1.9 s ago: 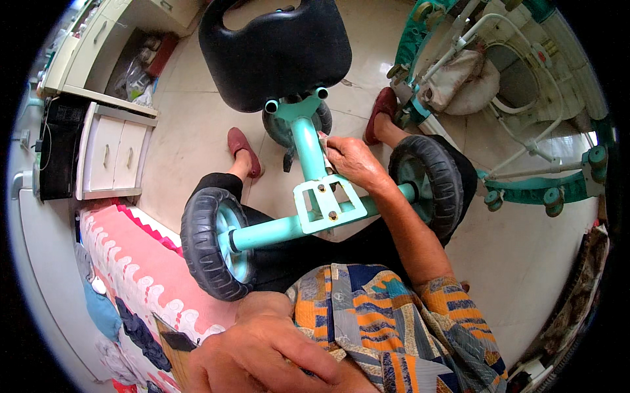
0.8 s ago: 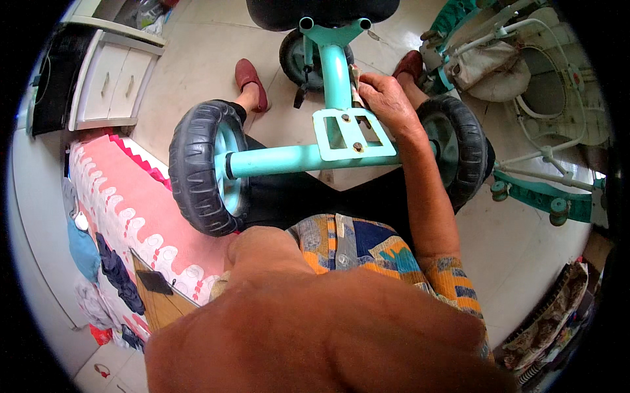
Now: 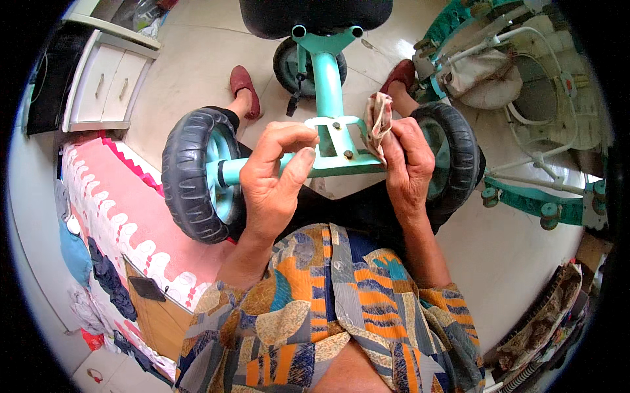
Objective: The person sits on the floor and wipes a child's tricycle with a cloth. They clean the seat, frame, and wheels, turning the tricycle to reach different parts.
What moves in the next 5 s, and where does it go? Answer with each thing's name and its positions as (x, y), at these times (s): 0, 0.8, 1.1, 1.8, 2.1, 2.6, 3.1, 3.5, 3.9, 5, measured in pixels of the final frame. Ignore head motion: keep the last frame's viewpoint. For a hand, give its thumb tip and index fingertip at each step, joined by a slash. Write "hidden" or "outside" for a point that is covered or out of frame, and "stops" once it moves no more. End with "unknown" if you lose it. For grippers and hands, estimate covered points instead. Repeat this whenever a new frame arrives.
teal tricycle with black seat and wheels: (329, 93) (331, 80) (327, 71) (328, 73) (328, 74) (324, 78) (322, 78) (329, 81) (324, 86) (300, 67)
white and pink patterned cloth: (378, 123) (327, 104) (316, 89) (317, 76) (323, 82) (310, 134) (332, 120) (355, 131) (387, 132) (367, 87)
left hand: (307, 154)/(310, 138) (314, 155)/(309, 141) (319, 160)/(311, 148) (322, 163)/(316, 149) (320, 164)/(316, 147) (305, 168)/(302, 161) (293, 158)/(284, 143) (315, 162)/(291, 125) (297, 173)/(293, 154) (264, 119)/(255, 70)
right hand: (382, 134)/(380, 126) (332, 106)/(339, 98) (320, 90)/(330, 81) (324, 80)/(321, 65) (326, 81)/(328, 73) (317, 150)/(316, 135) (339, 126)/(333, 117) (363, 123)/(362, 115) (380, 151)/(382, 140) (399, 94)/(393, 76)

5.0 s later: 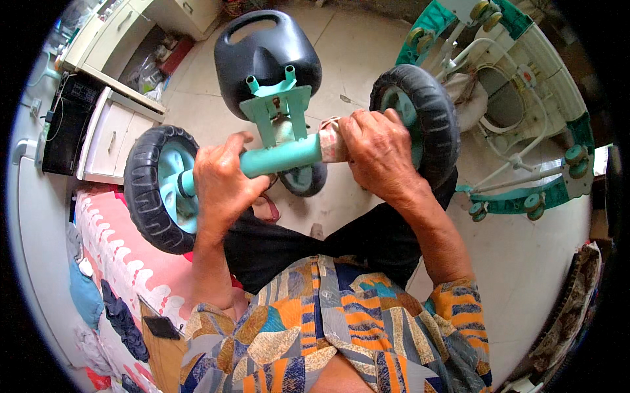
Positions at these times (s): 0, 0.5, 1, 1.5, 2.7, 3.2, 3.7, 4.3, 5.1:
teal tricycle with black seat and wheels: (283, 133) (290, 130) (295, 133) (289, 129) (250, 136) (275, 123) (252, 124) (243, 122) (276, 110)
white and pink patterned cloth: (333, 140) (339, 130) (345, 125) (360, 117) (256, 93) (337, 93) (288, 94) (269, 92) (294, 66)
left hand: (260, 174)/(251, 138) (268, 167)/(259, 125) (286, 167)/(270, 125) (278, 177)/(260, 146) (206, 176)/(198, 163) (230, 133)/(224, 132) (194, 135)/(198, 132) (183, 130)/(189, 133) (260, 81)/(253, 86)
right hand: (359, 141)/(350, 129) (362, 133)/(354, 122) (336, 150)/(331, 125) (364, 146)/(350, 117) (258, 134)/(249, 121) (333, 129)/(330, 106) (295, 132)/(279, 110) (281, 127)/(267, 106) (280, 105)/(270, 85)

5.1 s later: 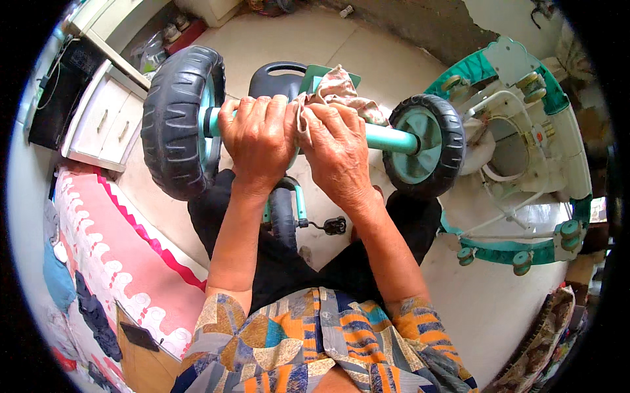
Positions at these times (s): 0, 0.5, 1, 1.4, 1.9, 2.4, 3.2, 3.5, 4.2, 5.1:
teal tricycle with black seat and wheels: (298, 138) (302, 137) (296, 132) (299, 139) (309, 136) (320, 132) (316, 133) (307, 130) (280, 133) (298, 138)
white and pink patterned cloth: (335, 96) (338, 97) (348, 102) (288, 97) (288, 103) (311, 106) (370, 111) (377, 121) (225, 34) (234, 42)
left hand: (292, 105)/(282, 107) (282, 136)/(273, 117) (224, 153)/(161, 126) (227, 174)/(166, 155) (234, 179)/(174, 165) (248, 177)/(188, 161) (238, 177)/(184, 162) (252, 178)/(198, 159) (259, 180)/(210, 161) (263, 179)/(219, 162)
right hand: (309, 137)/(303, 112) (305, 132)/(302, 106) (321, 138)/(316, 112) (262, 165)/(253, 131) (271, 134)/(263, 103) (297, 145)/(300, 108) (369, 153)/(375, 126) (370, 157)/(374, 128) (214, 62)/(213, 45) (230, 135)/(209, 91)

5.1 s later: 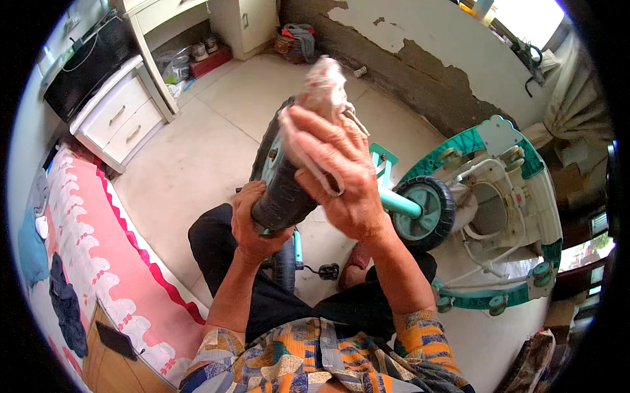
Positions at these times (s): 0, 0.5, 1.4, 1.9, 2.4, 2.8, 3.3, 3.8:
teal tricycle with black seat and wheels: (330, 187) (331, 179) (340, 189) (341, 184) (338, 183) (350, 194) (349, 186) (348, 188)
white and pink patterned cloth: (320, 103) (312, 87) (332, 118) (324, 88) (340, 94) (351, 123) (334, 89) (341, 95)
left hand: (291, 216)/(261, 192) (293, 217)/(264, 193) (315, 205)/(280, 175) (295, 215)/(267, 187) (296, 223)/(264, 189) (323, 201)/(290, 171) (303, 213)/(273, 188) (305, 218)/(270, 185)
right hand: (297, 174)/(293, 135) (320, 85)/(299, 94) (292, 176)/(289, 143) (314, 99)/(300, 92) (338, 98)/(314, 96) (318, 156)/(314, 124) (323, 98)/(310, 95) (343, 96)/(317, 99)

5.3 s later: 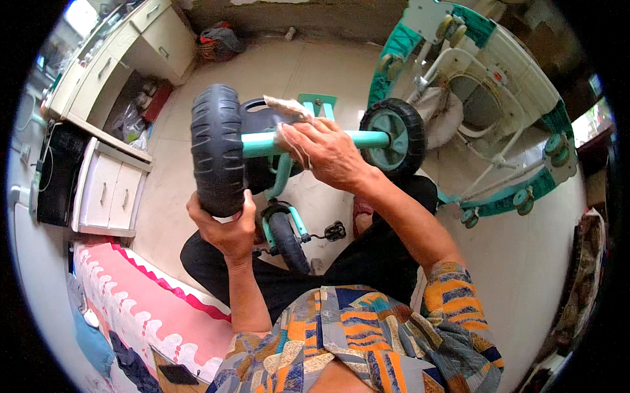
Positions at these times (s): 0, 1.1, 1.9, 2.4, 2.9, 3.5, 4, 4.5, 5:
teal tricycle with black seat and wheels: (283, 147) (248, 167) (234, 163) (230, 174) (230, 170) (227, 162) (229, 170) (235, 161) (232, 165)
white and pink patterned cloth: (290, 126) (285, 136) (232, 139) (248, 153) (238, 151) (315, 94) (302, 63) (298, 72) (268, 71)
left hand: (245, 193)/(200, 189) (255, 235)/(240, 232) (304, 228)/(293, 231) (206, 174)/(195, 168) (209, 159)/(205, 168) (285, 138)/(261, 125) (307, 151)/(286, 120) (355, 146)/(322, 132) (343, 155)/(310, 129)
right hand: (296, 150)/(283, 131) (290, 139)/(294, 128) (237, 135)/(241, 129) (255, 146)/(254, 138) (253, 166)/(241, 146) (304, 152)/(297, 109) (293, 81)/(288, 70) (291, 98)/(285, 82) (277, 60)/(266, 77)

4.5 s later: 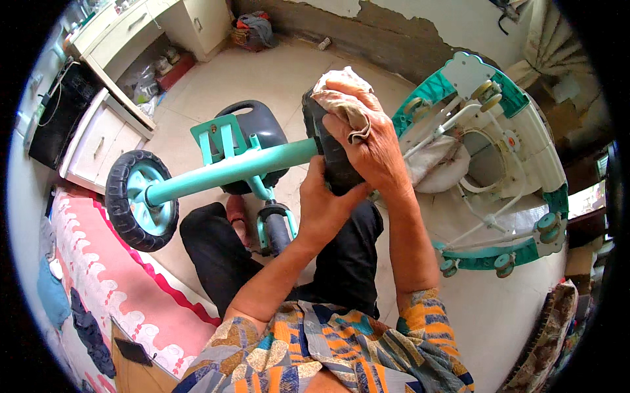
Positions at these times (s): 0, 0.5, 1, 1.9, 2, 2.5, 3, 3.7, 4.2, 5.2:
teal tricycle with black seat and wheels: (251, 167) (246, 168) (249, 168) (252, 170) (251, 172) (260, 180) (261, 192) (280, 185) (277, 177) (263, 174)
white and pink patterned cloth: (341, 98) (305, 83) (344, 148) (335, 142) (328, 150) (315, 169) (337, 183) (320, 137) (316, 154) (293, 130)
left hand: (371, 184)/(342, 160) (358, 190)/(332, 155) (350, 183)/(326, 154) (317, 206)/(316, 165) (305, 202)/(312, 165) (279, 166)/(279, 142) (296, 173)/(281, 147) (329, 189)/(304, 153) (305, 194)/(273, 158) (285, 184)/(253, 153)
right hand: (326, 122)/(325, 104) (318, 76)/(300, 87) (334, 134)/(320, 141) (313, 174)/(317, 143) (310, 185)/(307, 163) (310, 214)/(297, 208) (342, 170)/(333, 160) (318, 136)/(310, 126) (319, 164)/(312, 152) (288, 136)/(286, 135)

